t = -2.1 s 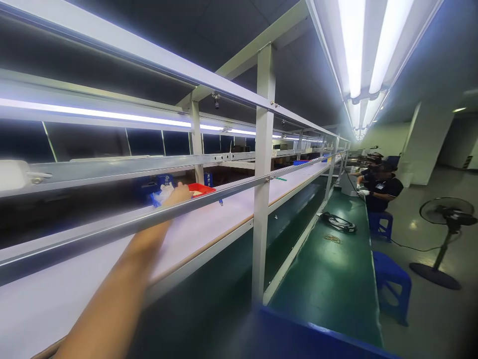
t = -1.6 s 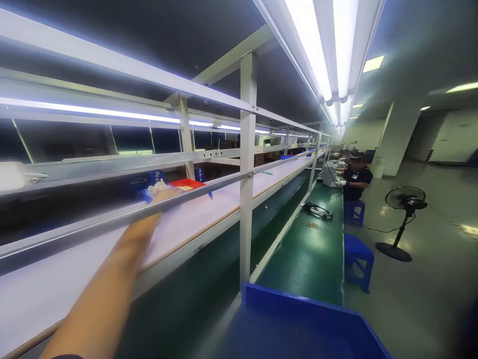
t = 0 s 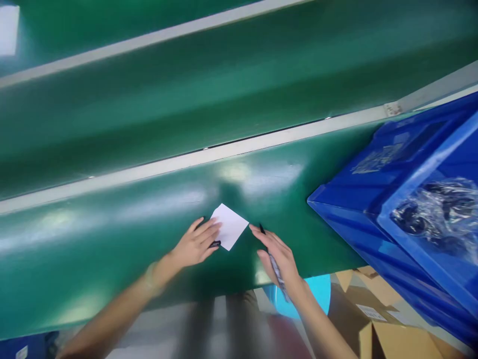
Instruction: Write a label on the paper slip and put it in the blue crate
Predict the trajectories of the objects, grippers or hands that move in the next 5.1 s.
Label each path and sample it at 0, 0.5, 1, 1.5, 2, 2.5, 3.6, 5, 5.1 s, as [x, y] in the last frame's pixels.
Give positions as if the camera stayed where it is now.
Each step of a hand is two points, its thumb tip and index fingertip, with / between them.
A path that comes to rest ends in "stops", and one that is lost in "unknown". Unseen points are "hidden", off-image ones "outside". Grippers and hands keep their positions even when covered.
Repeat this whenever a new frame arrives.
white paper slip: [229, 226] [225, 221] [225, 221] [225, 222] [225, 221] [225, 222] hidden [221, 220] [221, 220]
black marker pen: [274, 264] [257, 255] [240, 234] [239, 233] [241, 236] [248, 232] [275, 238] [256, 233] [255, 233]
black marker cap: [214, 243] [214, 233] [208, 243] [208, 243] [208, 242] [208, 242] hidden [224, 243] [224, 243]
left hand: [217, 248]/[220, 236] [216, 236]/[219, 222] [210, 244]/[215, 229] stops
right hand: [260, 249]/[252, 236] [246, 244]/[239, 230] [221, 222]/[223, 228] [222, 221]/[222, 227] [225, 222]/[225, 229] [230, 219]/[231, 228] [247, 219]/[246, 229] [238, 220]/[238, 225] [238, 220]/[238, 225]

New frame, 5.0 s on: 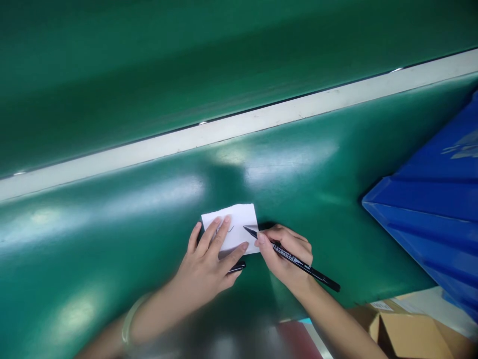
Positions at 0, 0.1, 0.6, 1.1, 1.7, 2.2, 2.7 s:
black marker pen: [293, 259] [292, 259] [290, 259] [296, 259] [298, 256] [364, 325] outside
black marker cap: [238, 266] [238, 266] [237, 266] [237, 266] [237, 267] [225, 283] outside
left hand: [238, 267]/[249, 245] [238, 267]/[249, 245] [237, 265]/[248, 245] [237, 266]/[249, 245] [238, 266]/[249, 245] [224, 287]/[231, 274] outside
right hand: [259, 234]/[261, 243] [259, 234]/[261, 243] [258, 234]/[260, 243] [264, 233]/[266, 245] [266, 232]/[268, 245] [322, 283]/[296, 300] outside

